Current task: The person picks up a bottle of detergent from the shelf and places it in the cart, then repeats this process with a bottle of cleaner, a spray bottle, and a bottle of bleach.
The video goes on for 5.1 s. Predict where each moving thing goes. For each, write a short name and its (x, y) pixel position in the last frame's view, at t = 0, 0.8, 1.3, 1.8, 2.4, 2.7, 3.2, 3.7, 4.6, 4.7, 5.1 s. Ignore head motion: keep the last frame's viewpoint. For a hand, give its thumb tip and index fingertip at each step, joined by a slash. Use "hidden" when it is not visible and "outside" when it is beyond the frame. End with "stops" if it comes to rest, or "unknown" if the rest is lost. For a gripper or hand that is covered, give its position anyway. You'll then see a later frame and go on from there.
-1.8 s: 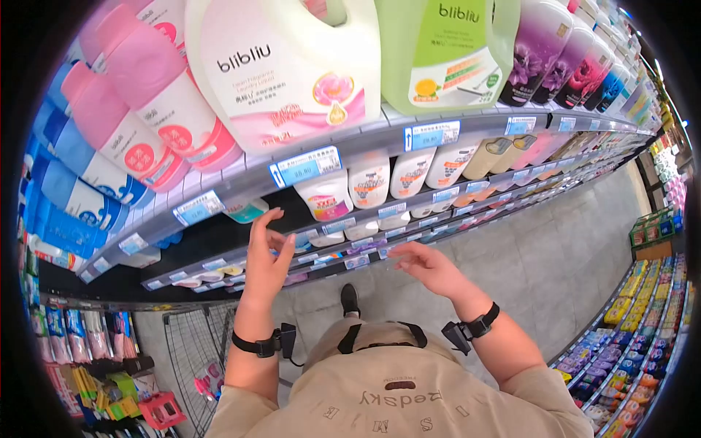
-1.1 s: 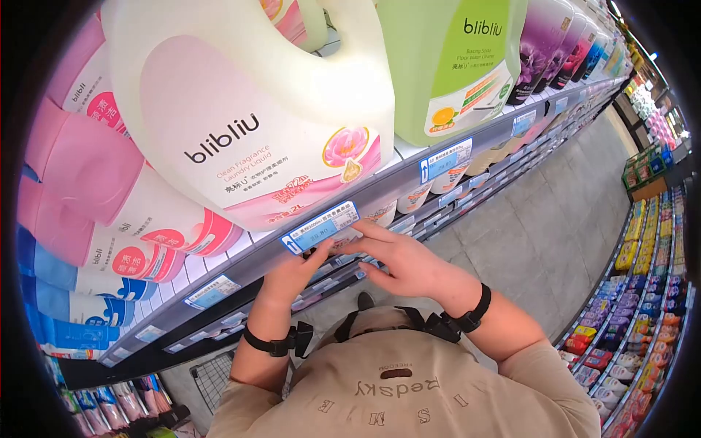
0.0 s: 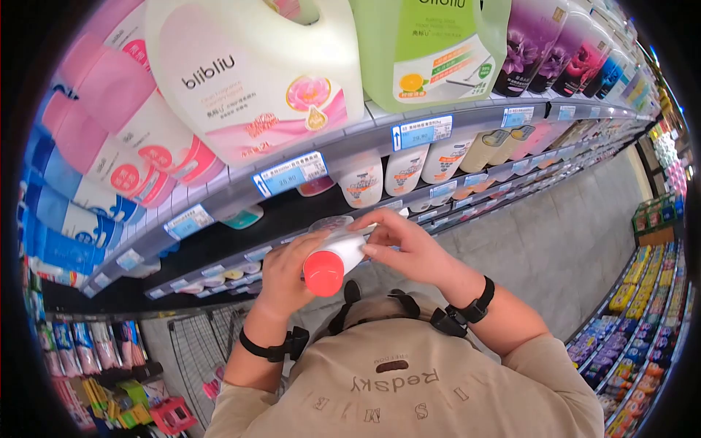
white detergent bottle with red cap: (334, 257) (332, 386) outside outside outside outside (213, 410) (213, 387) (224, 387) stops
left hand: (335, 267)/(326, 238) (340, 387)/(316, 386) outside outside outside outside (208, 427)/(216, 429) (210, 395)/(217, 402) (226, 389)/(232, 399) (226, 390)/(231, 399) (228, 394)/(234, 402)
right hand: (365, 251)/(359, 231) (346, 368)/(331, 360) (266, 421)/(263, 418) outside outside (227, 436)/(233, 432) (208, 392)/(218, 395) (216, 380)/(221, 379) (230, 392)/(236, 386) stops

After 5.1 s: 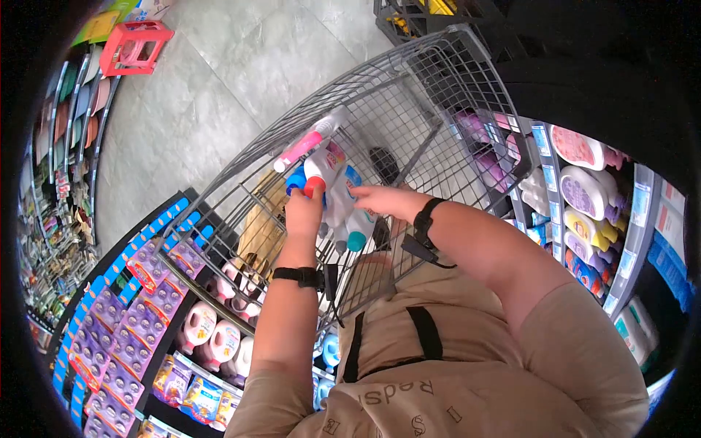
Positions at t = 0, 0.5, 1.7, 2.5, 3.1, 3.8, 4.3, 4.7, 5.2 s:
left hand: (318, 186)/(303, 196) (298, 273)/(293, 264) (351, 342)/(350, 334) (497, 367)/(497, 359) (529, 380)/(534, 373) (564, 383)/(572, 379) (595, 384)/(601, 380) (596, 384)/(602, 382) (586, 390)/(597, 388)
right hand: (352, 209)/(347, 195) (395, 246)/(387, 229) (491, 362)/(490, 350) (511, 382)/(512, 374) (521, 389)/(524, 382) (538, 391)/(543, 385) (573, 400)/(584, 394) (582, 400)/(596, 394) (579, 402)/(592, 398)

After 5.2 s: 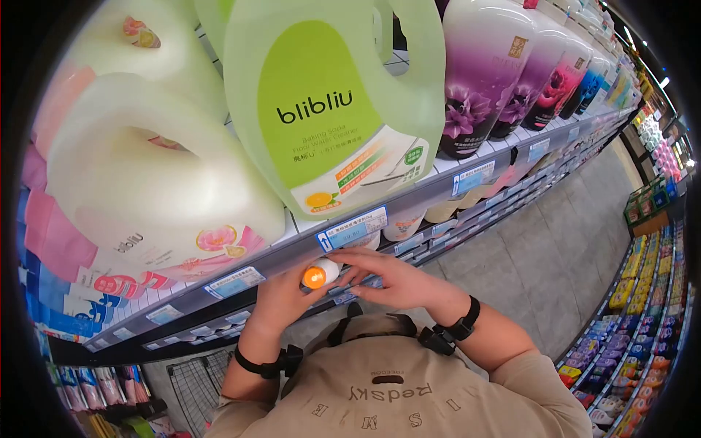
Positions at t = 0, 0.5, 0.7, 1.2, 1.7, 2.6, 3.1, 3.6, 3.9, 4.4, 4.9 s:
white cleaner bottle with orange cap: (322, 273) (348, 335) (364, 373) (360, 417) outside outside outside outside outside (245, 420) (250, 415)
left hand: (328, 282)/(316, 253) (364, 356)/(348, 333) (382, 399)/(367, 381) outside/(346, 436) outside outside outside outside outside (244, 425)/(250, 431) (263, 430)/(263, 428)
right hand: (358, 293)/(331, 259) (374, 338)/(351, 312) (389, 368)/(368, 346) (397, 421)/(376, 407) outside outside outside outside (226, 429)/(232, 427) (243, 426)/(250, 422) (247, 427)/(254, 423)

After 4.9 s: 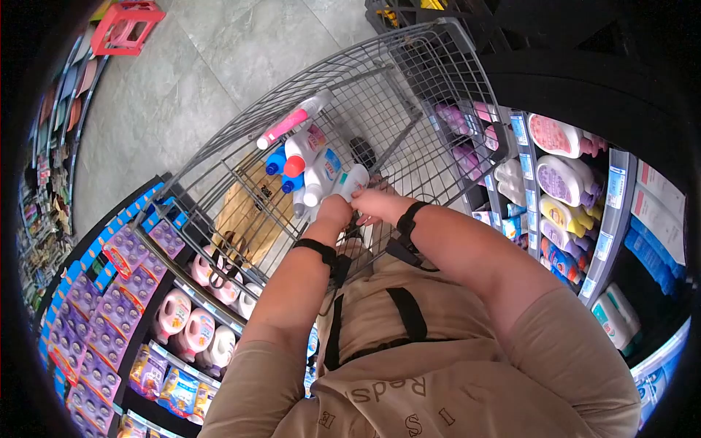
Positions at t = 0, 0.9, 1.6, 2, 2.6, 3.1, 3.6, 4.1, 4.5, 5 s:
white cleaner bottle with orange cap: (353, 183) (345, 196) stops
left hand: (344, 222)/(342, 216) (310, 260)/(309, 254) (283, 321)/(279, 314) (283, 315)/(282, 308) (449, 331)/(453, 325) (520, 347)/(524, 343) (540, 367)/(544, 364) (567, 376)/(576, 375) stops
right hand: (347, 206)/(347, 201) (354, 223)/(351, 212) (448, 308)/(443, 295) (467, 327)/(464, 317) (487, 357)/(487, 348) (496, 363)/(496, 357) (510, 370)/(511, 364) (542, 388)/(549, 382) (556, 389)/(569, 384) (554, 390)/(568, 385)

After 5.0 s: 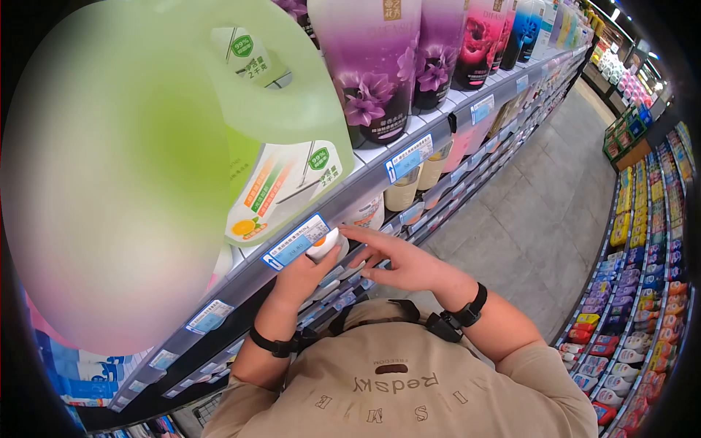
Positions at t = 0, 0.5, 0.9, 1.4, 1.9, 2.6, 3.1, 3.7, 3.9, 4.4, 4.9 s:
white cleaner bottle with orange cap: (325, 243) (344, 281) (358, 350) (347, 423) outside outside outside outside outside outside outside
left hand: (338, 252)/(324, 230) (360, 287)/(355, 263) (380, 368)/(362, 348) outside outside outside outside outside outside outside outside
right hand: (368, 275)/(343, 230) (396, 314)/(366, 272) (396, 357)/(374, 330) (375, 419)/(350, 404) outside outside outside outside outside outside outside

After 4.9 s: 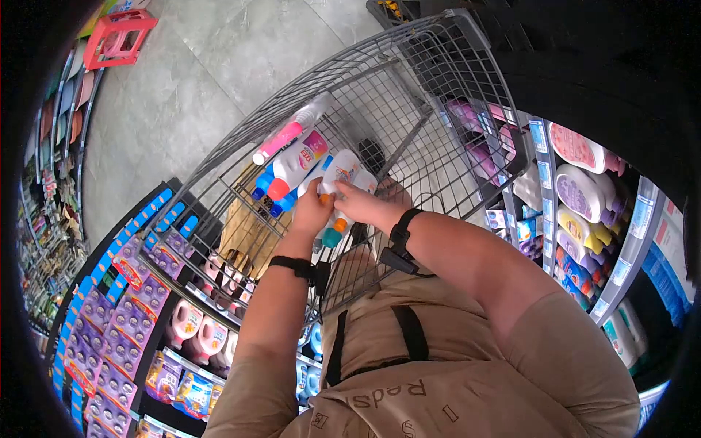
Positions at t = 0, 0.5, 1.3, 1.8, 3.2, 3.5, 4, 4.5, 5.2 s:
white cleaner bottle with orange cap: (340, 175) (338, 180) (329, 206) (329, 206) hidden hidden hidden hidden hidden
left hand: (332, 192)/(317, 176) (328, 204)/(316, 192) (277, 346)/(272, 335) (313, 353)/(309, 341) (521, 379)/(529, 374) (546, 387)/(553, 385) (572, 393)/(581, 391) stops
right hand: (334, 203)/(335, 182) (349, 209)/(349, 198) (397, 303)/(388, 288) (463, 350)/(459, 340) (496, 379)/(497, 374) (503, 389)/(504, 384) (534, 396)/(539, 391) (561, 404)/(572, 402) (559, 405)/(571, 404)

